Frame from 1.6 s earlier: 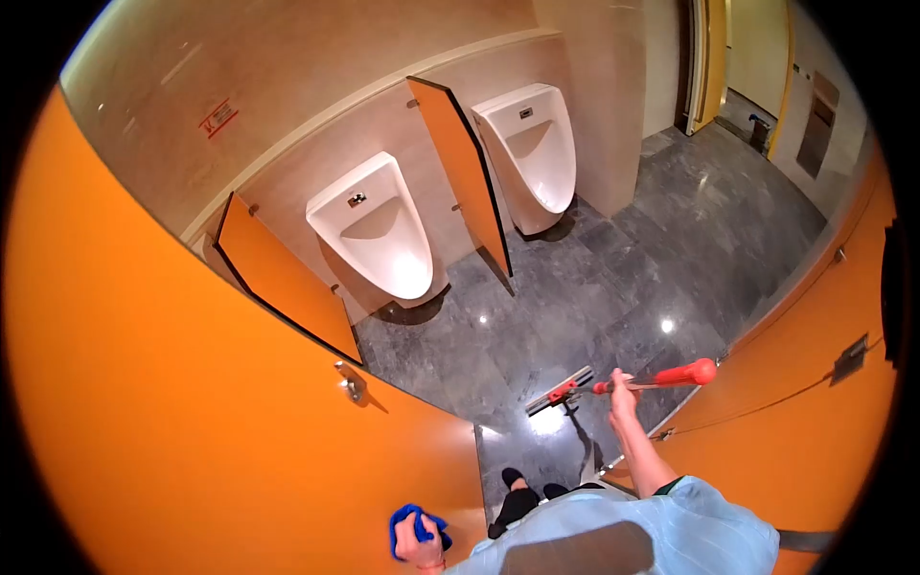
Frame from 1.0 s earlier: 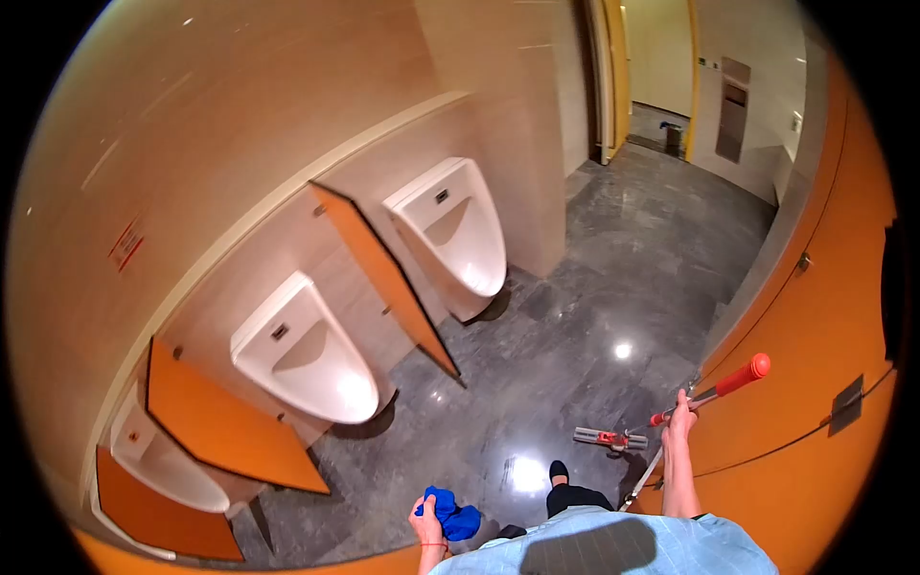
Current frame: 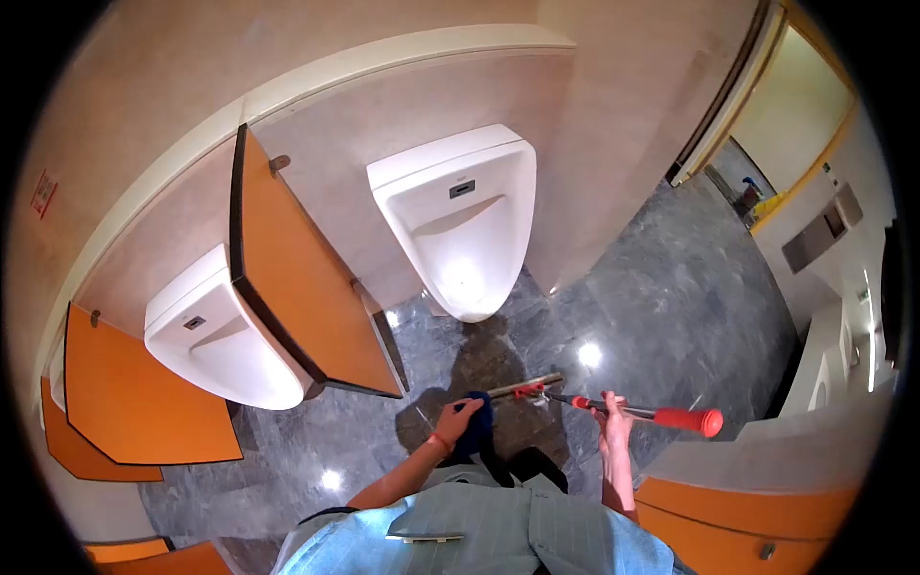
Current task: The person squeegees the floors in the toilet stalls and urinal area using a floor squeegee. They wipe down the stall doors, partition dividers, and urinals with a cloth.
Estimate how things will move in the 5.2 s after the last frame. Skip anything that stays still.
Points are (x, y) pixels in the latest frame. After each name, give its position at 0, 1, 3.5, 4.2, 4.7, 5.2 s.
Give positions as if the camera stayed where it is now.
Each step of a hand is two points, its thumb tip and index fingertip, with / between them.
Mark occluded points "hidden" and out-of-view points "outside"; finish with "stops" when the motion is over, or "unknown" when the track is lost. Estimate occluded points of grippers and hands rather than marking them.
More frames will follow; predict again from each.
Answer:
floor squeegee with red grip: (589, 404) (534, 376) (396, 451) (364, 447) (280, 446) (293, 456)
blue cleaning cloth: (474, 425) (581, 377) (428, 438) (417, 430) (310, 447) (328, 445)
left hand: (479, 401)/(484, 405) (576, 370)/(577, 379) (425, 437)/(430, 442) (418, 429)/(424, 434) (315, 437)/(318, 443) (330, 443)/(334, 447)
right hand: (610, 394)/(608, 401) (675, 390)/(670, 385) (508, 435)/(498, 428) (467, 439)/(469, 431) (339, 455)/(341, 450) (361, 458)/(362, 450)

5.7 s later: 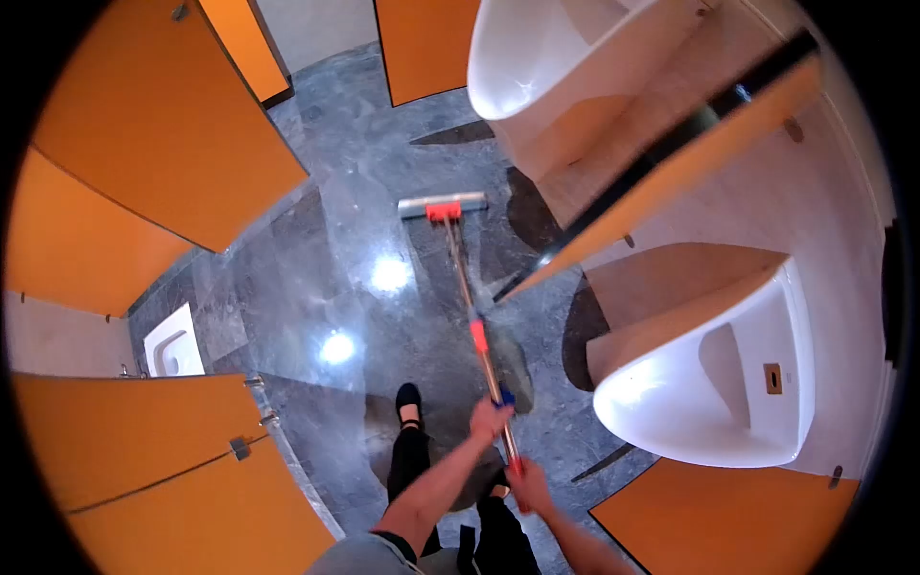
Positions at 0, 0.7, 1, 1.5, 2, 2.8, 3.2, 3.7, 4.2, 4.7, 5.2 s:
floor squeegee with red grip: (479, 338) (446, 304) (430, 218) (418, 178) (412, 193) (351, 55) (365, 118) (375, 137) (352, 91) (295, 10) outside
blue cleaning cloth: (505, 401) (475, 410) (444, 286) (410, 195) (417, 195) (276, 124) (284, 143) (394, 145) (355, 115) (279, 49) (240, 12)
orange stall door: (165, 129) (165, 129) (165, 129) (165, 129) (165, 129) (161, 186) (105, 218) (111, 234) (111, 234) hidden hidden
left hand: (512, 408)/(500, 406) (476, 391)/(467, 386) (450, 278)/(442, 283) (431, 197)/(423, 206) (417, 184)/(413, 192) (290, 118)/(289, 120) (291, 138)/(291, 142) (391, 124)/(392, 148) (364, 87)/(364, 101) (286, 31)/(285, 34) (249, 3)/(246, 0)
right hand: (507, 472)/(513, 470) (462, 447)/(464, 446) (434, 326)/(439, 327) (423, 247)/(428, 249) (431, 264)/(432, 268) (337, 75)/(343, 76) (362, 133)/(367, 131) (387, 143)/(389, 139) (343, 87)/(344, 87) (284, 0)/(292, 4) outside

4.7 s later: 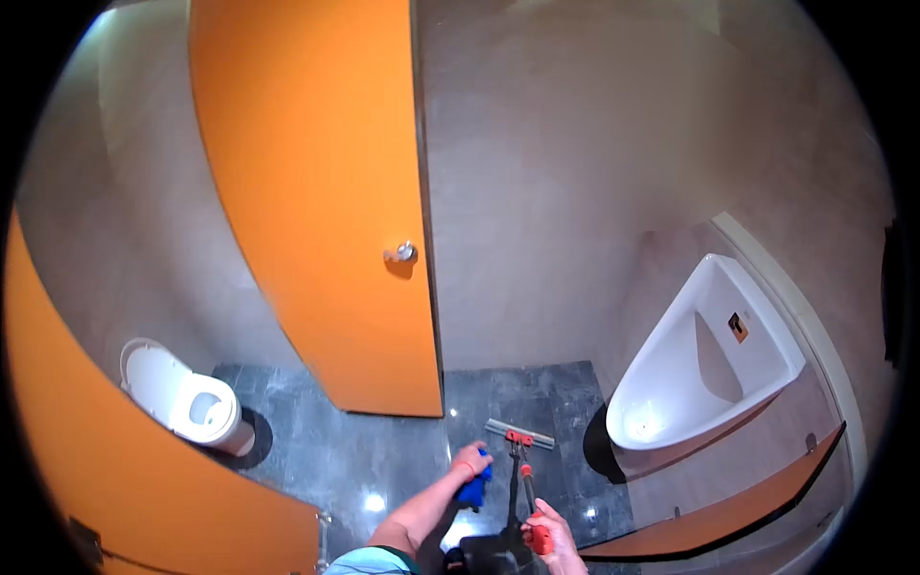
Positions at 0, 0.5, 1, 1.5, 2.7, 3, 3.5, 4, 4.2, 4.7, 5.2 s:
floor squeegee with red grip: (528, 477) (560, 398) (571, 338) (506, 290) (474, 292) stops
blue cleaning cloth: (474, 483) (421, 332) (447, 345) (407, 413) (557, 285) (625, 254) (721, 244) (743, 262) (718, 203) (738, 222) (816, 353)
orange stall door: (328, 208) (319, 107) (313, 142) (241, 236) hidden hidden hidden hidden hidden hidden hidden
left hand: (492, 457)/(485, 444) (438, 318)/(433, 302) (441, 345)/(431, 324) (407, 390)/(391, 405) (554, 275)/(563, 280) (618, 256)/(626, 258) (725, 254)/(730, 247) (739, 265)/(747, 261) (712, 201)/(717, 194) (748, 238)/(747, 231) (804, 354)/(815, 352)
right hand: (534, 521)/(536, 504) (583, 375)/(583, 369) (579, 292)/(581, 300) (497, 227)/(502, 232) (567, 277)/(565, 278) (630, 247)/(628, 251) (767, 317)/(777, 318) (772, 330)/(782, 331) (773, 333)/(782, 336) (771, 335)/(783, 333) (773, 340)/(783, 341)

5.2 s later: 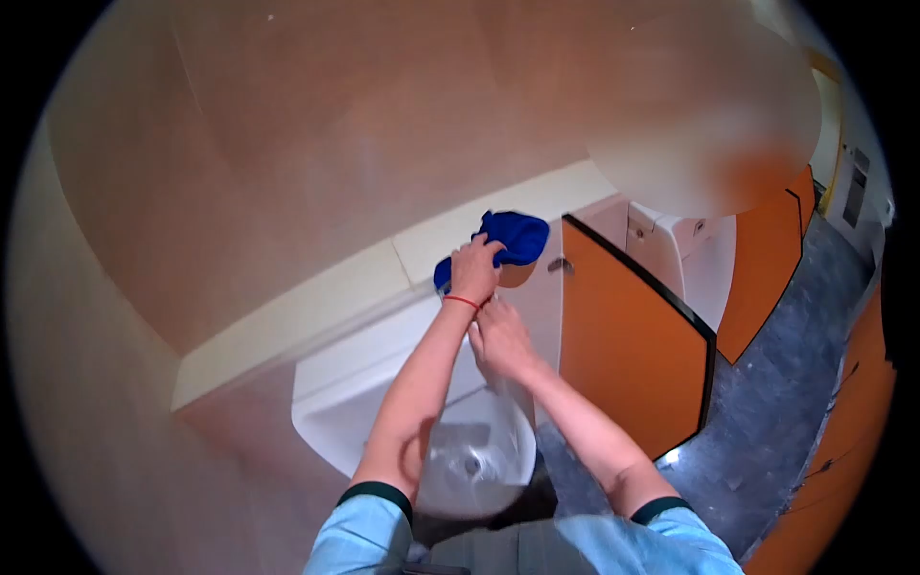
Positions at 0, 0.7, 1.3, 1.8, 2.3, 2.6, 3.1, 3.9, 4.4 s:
blue cleaning cloth: (500, 244) (563, 293) (589, 331) (580, 388) (616, 328) (564, 398) (627, 419) (323, 382) (392, 324)
left hand: (495, 266)/(497, 247) (553, 325)/(538, 305) (609, 328)/(595, 327) (598, 392)/(584, 388) (623, 367)/(611, 355) (577, 400)/(569, 403) (647, 424)/(632, 424) (322, 391)/(306, 387) (357, 308)/(350, 300)
right hand: (479, 326)/(480, 306) (676, 310)/(675, 281) (671, 310)/(669, 281) (669, 307)/(665, 278) (685, 326)/(676, 298) (667, 319)/(670, 300) (686, 326)/(678, 299) (688, 334)/(684, 300) (691, 338)/(686, 303)

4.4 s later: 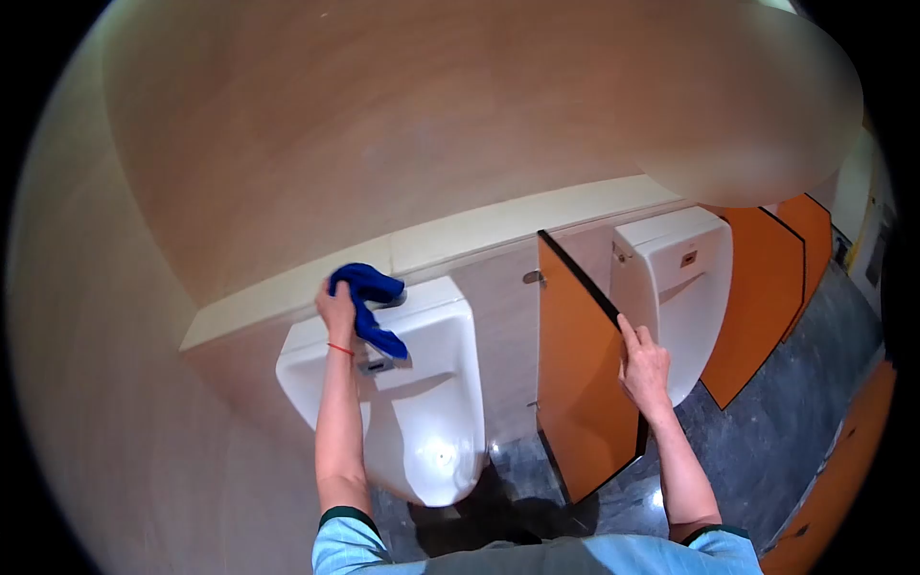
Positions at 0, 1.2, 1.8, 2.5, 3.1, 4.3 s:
blue cleaning cloth: (368, 300) (659, 267) (599, 382) (577, 442) (591, 391) (652, 221)
left hand: (342, 282)/(339, 276) (650, 276)/(629, 240) (646, 334)/(633, 319) (638, 336)/(627, 327) (642, 338)/(642, 330) (641, 339)/(643, 334)
right hand: (630, 354)/(625, 317) (646, 262)/(638, 260) (606, 414)/(601, 397) (570, 442)/(572, 449) (615, 426)/(612, 401) (672, 227)/(666, 217)

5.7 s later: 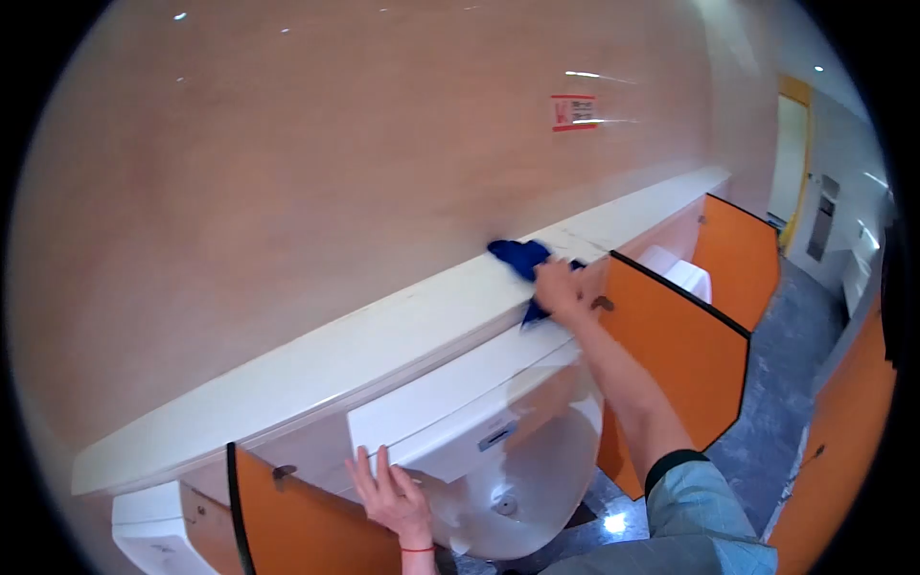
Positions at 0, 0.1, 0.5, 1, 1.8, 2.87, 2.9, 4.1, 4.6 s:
blue cleaning cloth: (528, 264) (515, 288) (564, 417) (714, 355) (618, 347) (779, 350) (786, 343) (659, 446) (594, 367)
left hand: (393, 472)/(384, 455) (394, 473)/(380, 456) (598, 425)/(553, 400) (730, 361)/(712, 346) (633, 350)/(613, 341) (795, 369)/(772, 354) (800, 363)/(777, 348) (724, 338)/(704, 326) (713, 342)/(693, 331)
right hand: (542, 281)/(542, 277) (527, 310)/(525, 301) (598, 434)/(585, 401) (737, 333)/(731, 317) (737, 330)/(731, 316) (797, 366)/(780, 334) (801, 360)/(784, 329) (661, 450)/(658, 452) (607, 380)/(600, 378)

